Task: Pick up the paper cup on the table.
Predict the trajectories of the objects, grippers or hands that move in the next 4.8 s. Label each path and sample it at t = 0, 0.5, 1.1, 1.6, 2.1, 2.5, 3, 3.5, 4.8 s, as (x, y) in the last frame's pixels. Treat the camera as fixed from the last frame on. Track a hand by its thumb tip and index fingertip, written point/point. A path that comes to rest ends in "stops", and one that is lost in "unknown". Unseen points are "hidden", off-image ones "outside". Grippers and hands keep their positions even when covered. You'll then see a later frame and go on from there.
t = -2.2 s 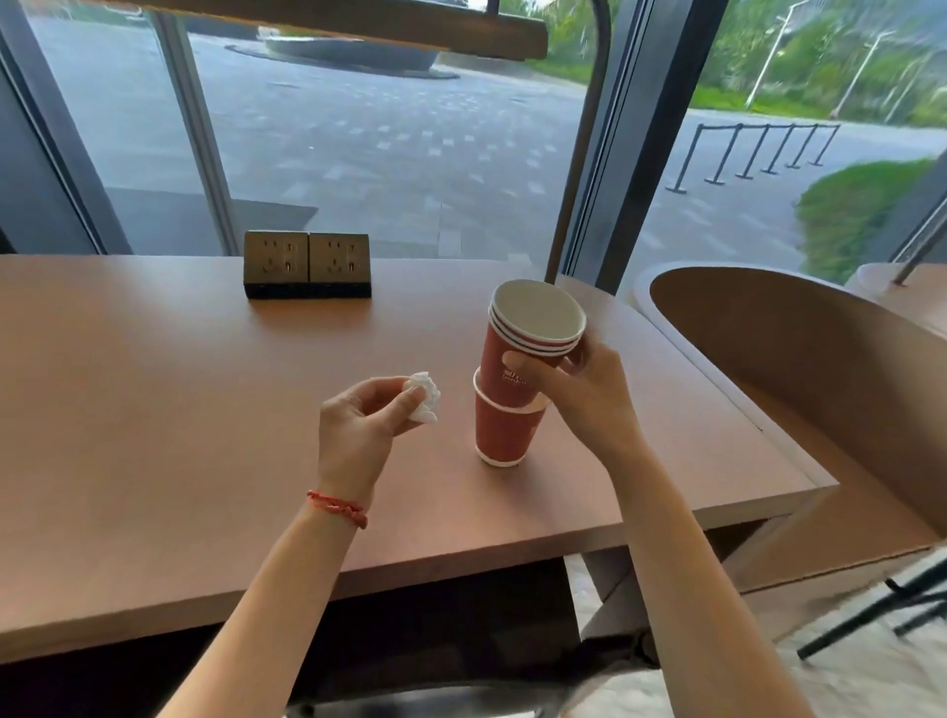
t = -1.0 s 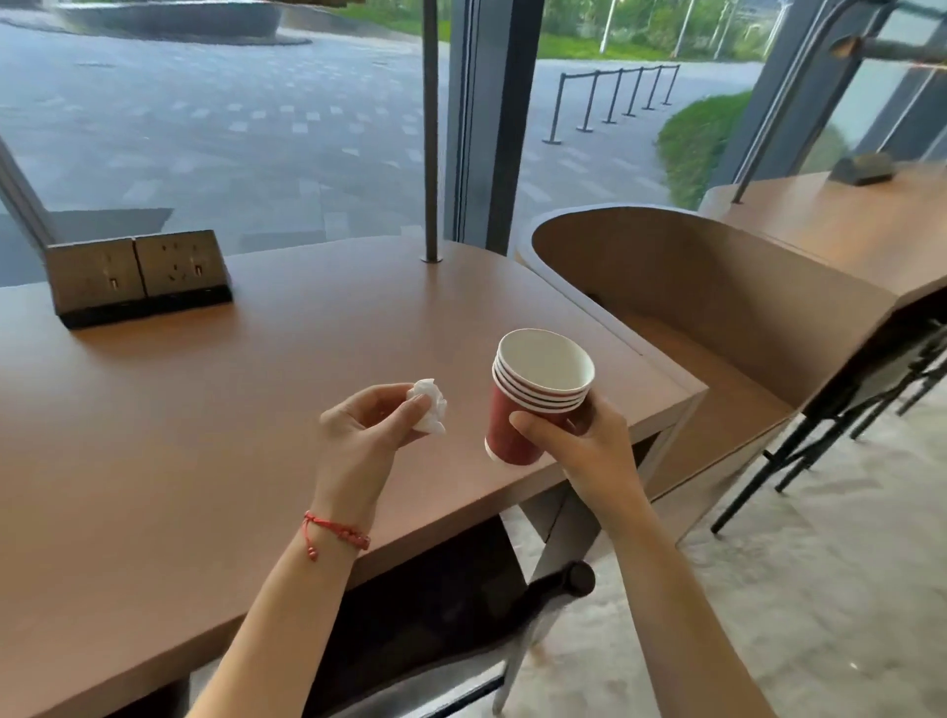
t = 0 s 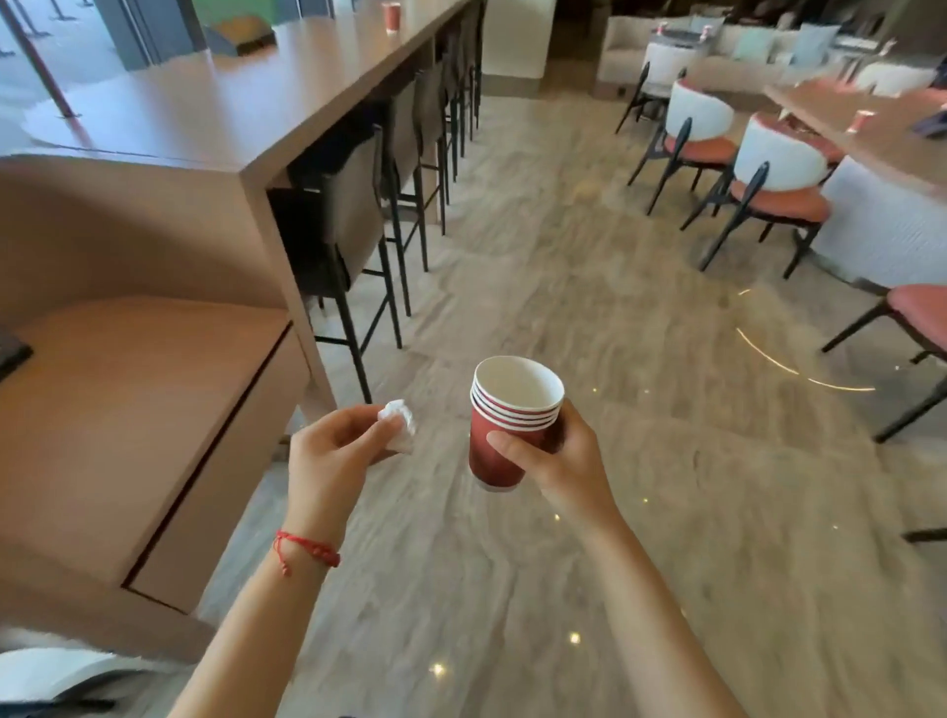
crumpled white tissue: (398, 423) (453, 289) (498, 208) (528, 144) (526, 103) (537, 78) (530, 66) (484, 51) outside
stack of red paper cups: (512, 420) (526, 299) (554, 213) (570, 149) (563, 107) (572, 81) (561, 64) (507, 47) outside
left hand: (398, 412)/(400, 411) (454, 283)/(455, 281) (497, 207)/(499, 204) (527, 144)/(529, 139) (525, 102)/(527, 100) (536, 78)/(538, 75) (529, 65)/(530, 63) (483, 51)/(485, 47) outside
right hand: (485, 442)/(510, 393) (509, 306)/(527, 287) (542, 217)/(555, 208) (561, 150)/(571, 146) (555, 110)/(563, 106) (566, 83)/(572, 79) (555, 65)/(559, 63) (504, 49)/(504, 46) outside

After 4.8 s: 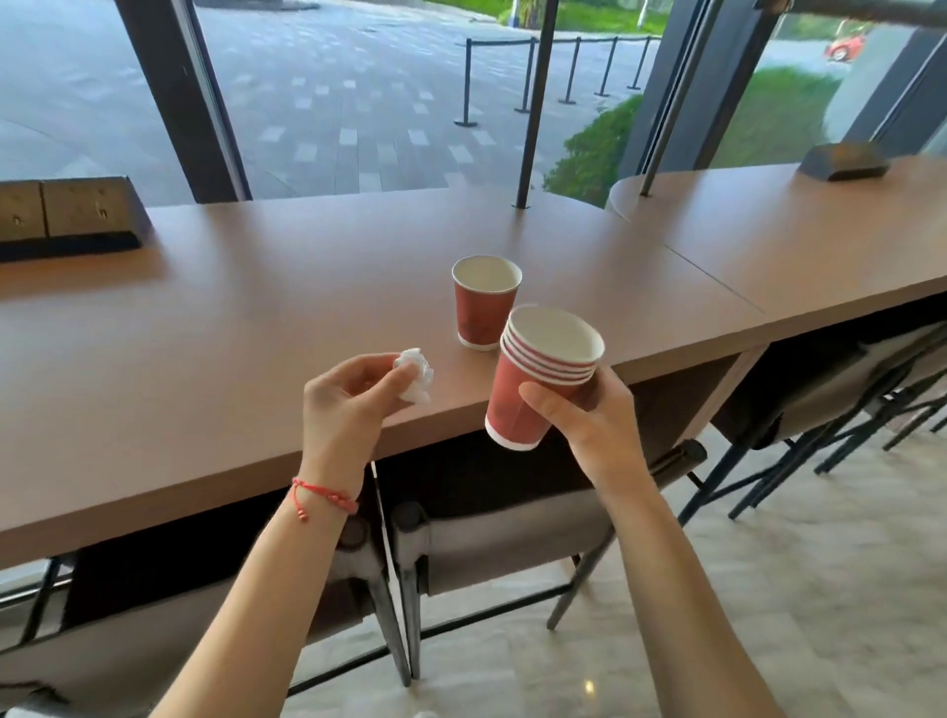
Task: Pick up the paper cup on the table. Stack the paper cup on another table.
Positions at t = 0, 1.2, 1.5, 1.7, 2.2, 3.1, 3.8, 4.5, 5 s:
crumpled white tissue: (414, 375) (414, 298) (429, 304) (471, 314) (707, 430) hidden hidden hidden hidden
stack of red paper cups: (540, 375) (491, 282) (518, 288) (566, 310) (851, 486) hidden hidden hidden hidden
red paper cup: (484, 302) (487, 317) (510, 322) hidden hidden hidden hidden hidden hidden
left hand: (415, 361)/(415, 359) (413, 290)/(413, 287) (429, 296)/(429, 293) (472, 305)/(472, 302) (711, 414)/(719, 413) unknown
right hand: (524, 399)/(541, 348) (467, 309)/(492, 268) (490, 308)/(518, 277) (540, 331)/(574, 291) (803, 496)/(854, 465) unknown

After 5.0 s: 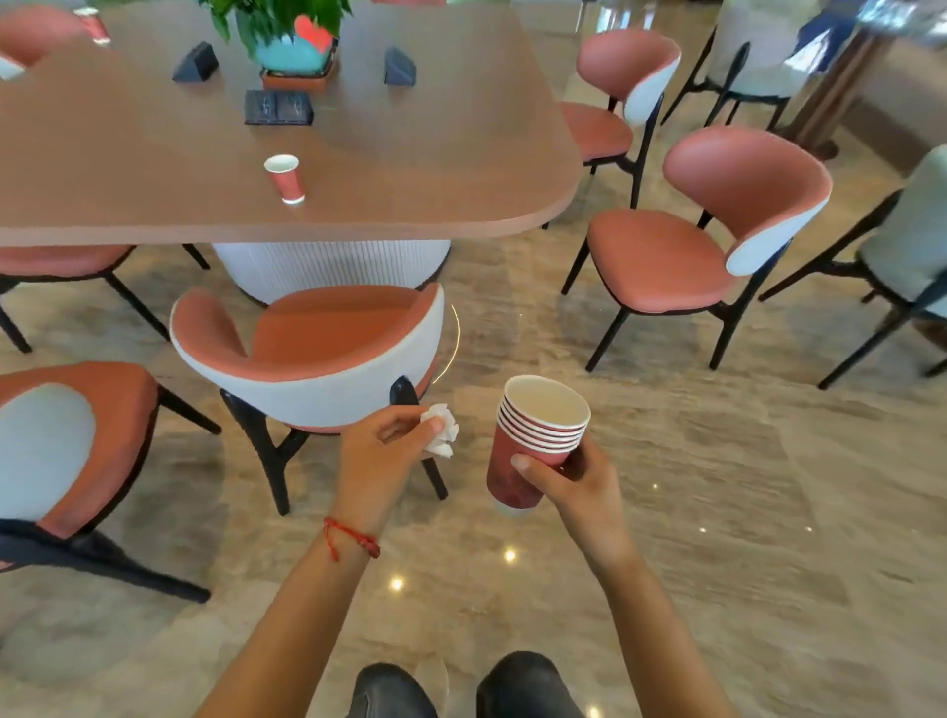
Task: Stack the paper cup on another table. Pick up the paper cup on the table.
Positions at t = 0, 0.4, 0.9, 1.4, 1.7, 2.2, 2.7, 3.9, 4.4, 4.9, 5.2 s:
crumpled white tissue: (440, 429) (502, 306) (499, 219) (414, 172) (369, 165) (325, 157) (289, 174) (289, 208) (296, 185) (356, 222) (406, 277)
stack of red paper cups: (536, 440) (572, 309) (554, 207) (448, 153) (402, 145) (346, 126) (286, 134) (283, 183) (299, 155) (333, 180) (370, 245)
red paper cup: (286, 178) (286, 178) (286, 178) (286, 178) (286, 178) (286, 178) (286, 178) (292, 197) (309, 167) hidden hidden
left hand: (442, 417)/(444, 412) (502, 298)/(502, 293) (497, 216)/(496, 207) (411, 168)/(407, 167) (364, 165)/(363, 157) (320, 156)/(318, 153) (284, 176)/(281, 169) (284, 209)/(281, 205) (291, 190)/(293, 177) (351, 226)/(350, 216) (400, 281)/(400, 272)
right hand: (511, 466)/(532, 419) (558, 325)/(570, 299) (548, 215)/(551, 199) (445, 167)/(445, 151) (404, 158)/(395, 144) (352, 137)/(341, 126) (287, 139)/(282, 141) (287, 197)/(282, 186) (308, 166)/(294, 159) (354, 185)/(320, 187) (400, 250)/(369, 254)

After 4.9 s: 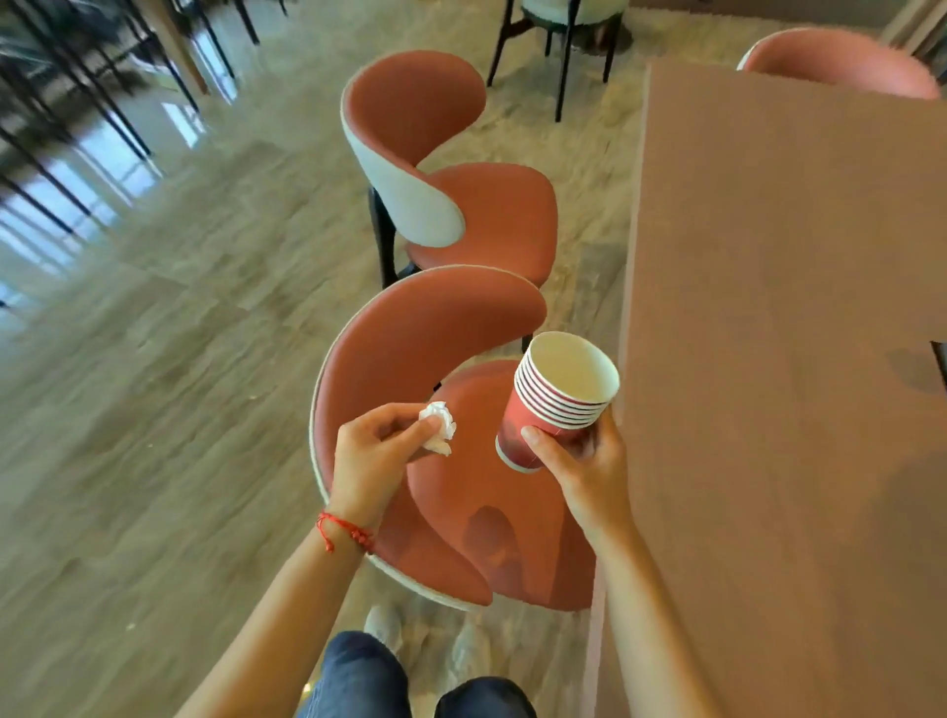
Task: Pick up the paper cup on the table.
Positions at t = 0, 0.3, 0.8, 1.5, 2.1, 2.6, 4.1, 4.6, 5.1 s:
crumpled white tissue: (438, 426) (218, 475) outside outside outside outside outside outside outside
stack of red paper cups: (555, 400) (330, 429) outside outside outside outside outside outside outside
left hand: (439, 419)/(442, 416) (219, 462)/(217, 462) outside outside outside outside outside outside outside
right hand: (523, 434)/(553, 380) (304, 485)/(325, 428) outside outside outside outside outside outside outside

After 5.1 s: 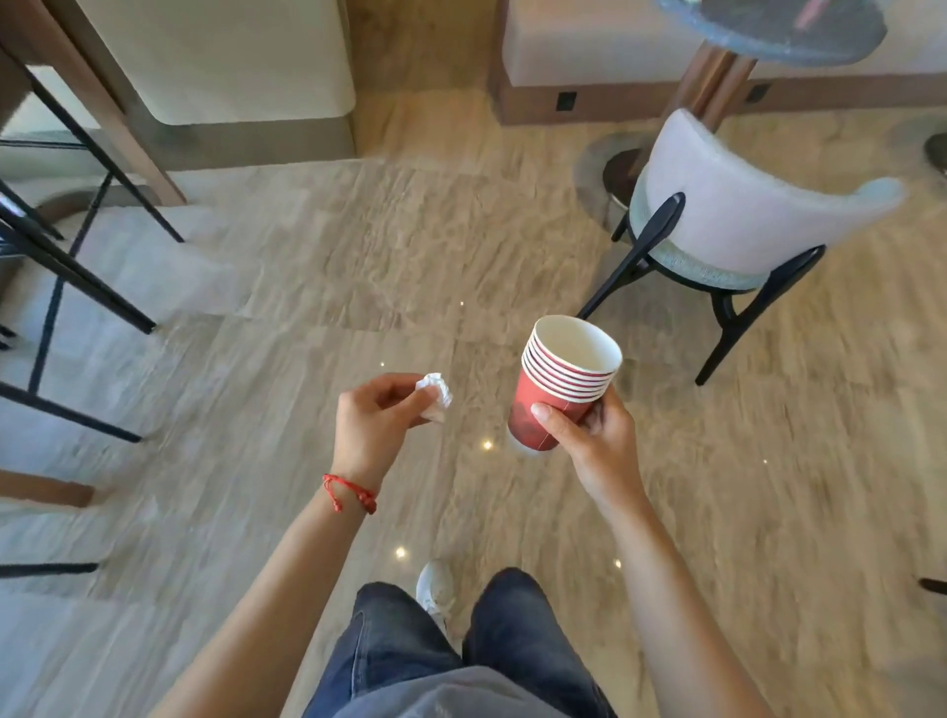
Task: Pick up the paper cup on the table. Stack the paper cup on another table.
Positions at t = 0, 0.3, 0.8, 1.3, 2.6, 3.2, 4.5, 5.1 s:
crumpled white tissue: (435, 395) (466, 254) (504, 83) outside outside outside outside outside
stack of red paper cups: (562, 380) (572, 248) (578, 79) outside outside outside outside outside
left hand: (434, 384)/(436, 386) (463, 248)/(468, 245) (501, 80)/(504, 73) outside outside outside outside outside
right hand: (532, 413)/(554, 374) (547, 267)/(565, 245) (561, 95)/(573, 81) outside outside outside outside outside

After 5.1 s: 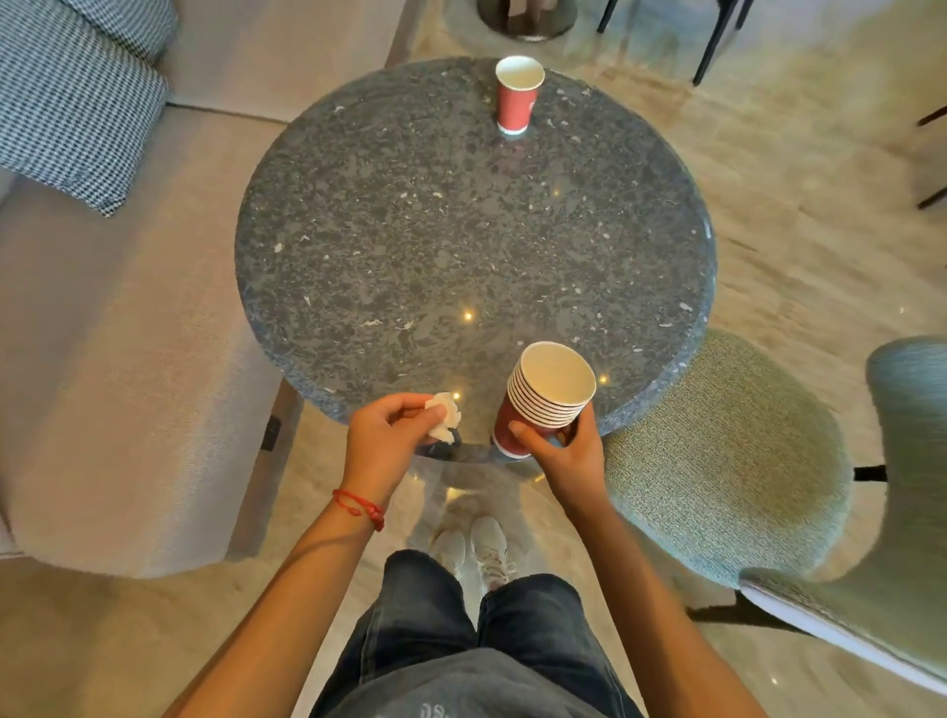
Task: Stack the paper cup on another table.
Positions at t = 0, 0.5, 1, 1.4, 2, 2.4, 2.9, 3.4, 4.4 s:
crumpled white tissue: (444, 416) (566, 446) (832, 671) outside outside outside outside outside outside
stack of red paper cups: (543, 398) (669, 510) outside outside outside outside outside outside outside
left hand: (438, 408)/(440, 397) (567, 439)/(574, 435) (834, 660)/(849, 664) outside outside outside outside outside outside
right hand: (510, 428)/(552, 389) (623, 517)/(680, 504) outside outside outside outside outside outside outside

